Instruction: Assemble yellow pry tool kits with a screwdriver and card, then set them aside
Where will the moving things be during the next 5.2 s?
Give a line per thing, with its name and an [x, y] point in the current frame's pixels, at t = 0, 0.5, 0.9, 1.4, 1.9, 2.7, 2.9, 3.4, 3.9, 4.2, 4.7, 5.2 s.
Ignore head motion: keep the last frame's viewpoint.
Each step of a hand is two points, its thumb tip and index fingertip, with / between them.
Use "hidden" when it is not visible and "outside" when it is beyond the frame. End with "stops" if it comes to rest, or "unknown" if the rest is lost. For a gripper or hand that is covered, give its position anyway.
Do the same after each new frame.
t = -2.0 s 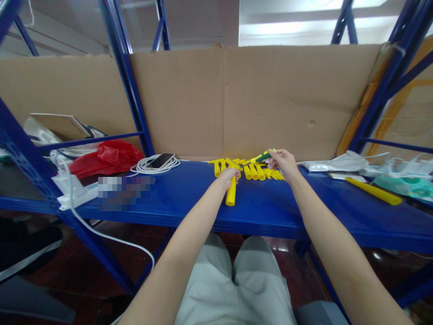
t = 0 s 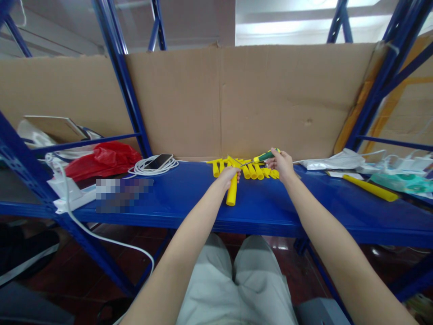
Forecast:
green and yellow screwdriver: [265, 156] [275, 153] [261, 164] [252, 175] [253, 181] [260, 179] stops
yellow plastic pry tool: [233, 187] [231, 185] [233, 186] [234, 186] [234, 186] [233, 184] [227, 178] [218, 187] stops
left hand: [241, 170]/[240, 168] [237, 170]/[237, 168] [239, 167]/[237, 166] [236, 168]/[237, 166] [237, 167]/[236, 166] [235, 168]/[232, 157] [233, 166]/[232, 151] [239, 177]/[247, 167] [241, 179]/[251, 173] [242, 178]/[250, 170] stops
right hand: [269, 146]/[272, 154] [283, 140]/[284, 150] [262, 152]/[265, 157] [254, 171]/[254, 174] [259, 179]/[259, 182] [268, 174]/[271, 178] [284, 164]/[282, 165] [288, 175]/[283, 173] [284, 174]/[282, 173] [286, 175]/[286, 171] [253, 169]/[253, 171] [253, 171]/[251, 173]

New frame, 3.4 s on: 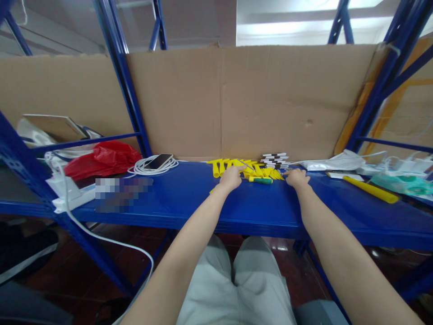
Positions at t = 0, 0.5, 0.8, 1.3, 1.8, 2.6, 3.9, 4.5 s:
yellow plastic pry tool: [218, 188] [219, 188] [219, 188] [220, 187] [220, 187] [220, 187] [246, 168] [249, 164]
right hand: [288, 176]/[283, 174] [284, 175]/[282, 174] [286, 176]/[286, 172] [253, 169]/[253, 172] [253, 171]/[251, 174] [252, 171]/[251, 167] [253, 167]/[254, 163] [254, 164]/[253, 160]

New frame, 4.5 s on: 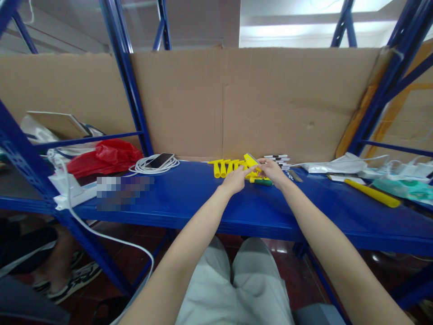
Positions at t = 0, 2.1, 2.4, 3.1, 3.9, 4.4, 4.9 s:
yellow plastic pry tool: [250, 165] [241, 182] stops
left hand: [241, 177]/[254, 167] [250, 176]/[243, 160] [252, 174]/[243, 160] [251, 176]/[244, 160] [253, 178]/[250, 164] [254, 179]/[253, 164] [254, 179]/[254, 163]

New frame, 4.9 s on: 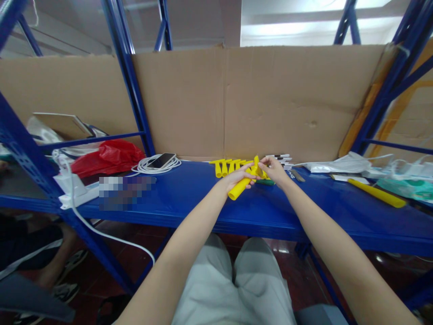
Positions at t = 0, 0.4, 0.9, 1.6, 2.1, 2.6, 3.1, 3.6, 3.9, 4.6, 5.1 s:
green and yellow screwdriver: [265, 181] [265, 181] [265, 181] [265, 173] [271, 157] [271, 155] [270, 156] [270, 157] [269, 161] [271, 162] [269, 157]
left hand: [255, 178]/[256, 162] [256, 176]/[257, 158] [249, 168]/[243, 154] [245, 172]/[236, 158] [246, 172]/[238, 161] stops
right hand: [256, 162]/[261, 162] [257, 158]/[257, 160] [261, 167]/[263, 167] [262, 177]/[267, 174] [273, 148]/[277, 156] [277, 144]/[279, 155] [274, 145]/[277, 156] [273, 146]/[277, 156] [274, 151]/[274, 158] [276, 148]/[277, 158] [280, 147]/[275, 156]

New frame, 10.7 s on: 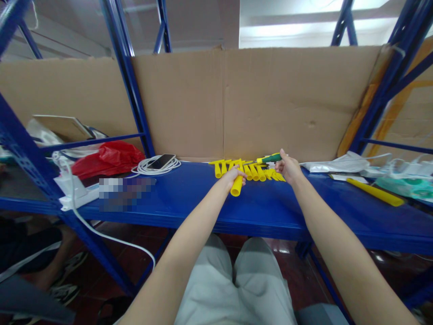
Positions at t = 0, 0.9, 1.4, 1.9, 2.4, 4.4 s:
green and yellow screwdriver: [269, 159] [272, 157] [277, 159] [266, 171] [262, 181] [261, 181]
left hand: [248, 174]/[239, 164] [246, 173]/[238, 158] [240, 170]/[232, 155] [241, 177]/[236, 160] [243, 176]/[237, 162] [233, 165]/[236, 164]
right hand: [278, 145]/[278, 158] [282, 144]/[278, 156] [284, 150]/[283, 157] [270, 164]/[270, 168] [264, 175]/[266, 179] [279, 154]/[285, 150]

